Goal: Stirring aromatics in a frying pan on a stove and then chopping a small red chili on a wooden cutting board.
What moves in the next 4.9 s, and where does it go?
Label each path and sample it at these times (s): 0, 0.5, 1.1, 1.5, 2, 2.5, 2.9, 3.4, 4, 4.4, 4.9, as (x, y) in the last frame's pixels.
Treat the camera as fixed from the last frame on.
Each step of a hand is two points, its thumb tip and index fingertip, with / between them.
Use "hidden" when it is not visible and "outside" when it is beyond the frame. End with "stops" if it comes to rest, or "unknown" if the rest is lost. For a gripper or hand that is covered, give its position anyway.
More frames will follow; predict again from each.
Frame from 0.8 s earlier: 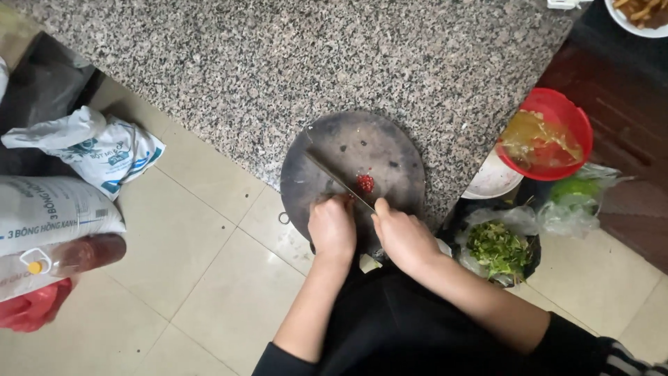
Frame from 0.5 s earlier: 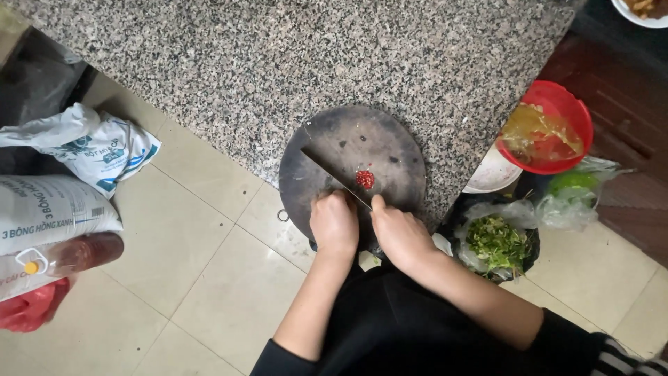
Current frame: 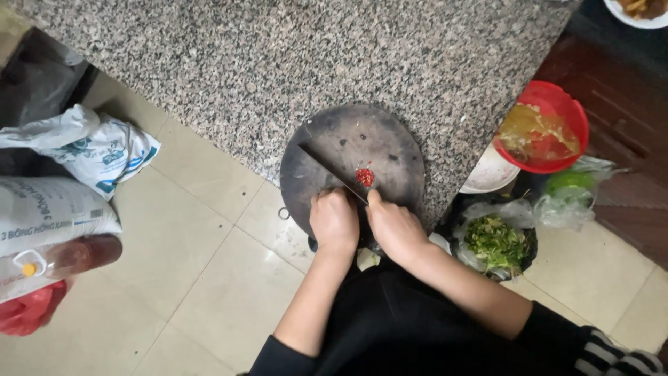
small red chili: (350, 194) (344, 195) (342, 195) (348, 192) (352, 189) (352, 186) (353, 186) (351, 187) (354, 183) (356, 182) (364, 176)

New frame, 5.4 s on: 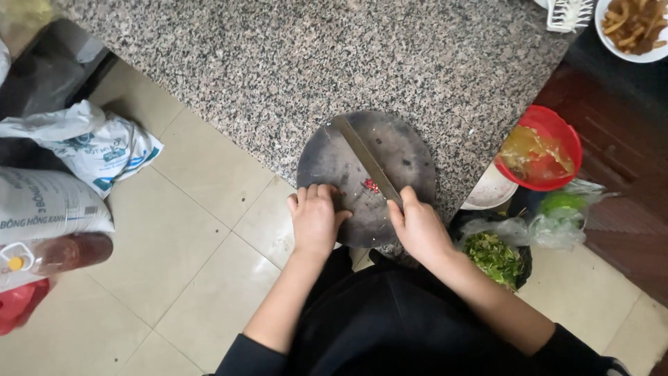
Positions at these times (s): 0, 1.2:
large kitchen knife: (371, 164) (354, 202)
small red chili: (372, 185) (389, 181)
left hand: (348, 218)/(332, 195) (361, 278)/(346, 274)
right hand: (392, 206)/(401, 204) (366, 227)/(385, 220)

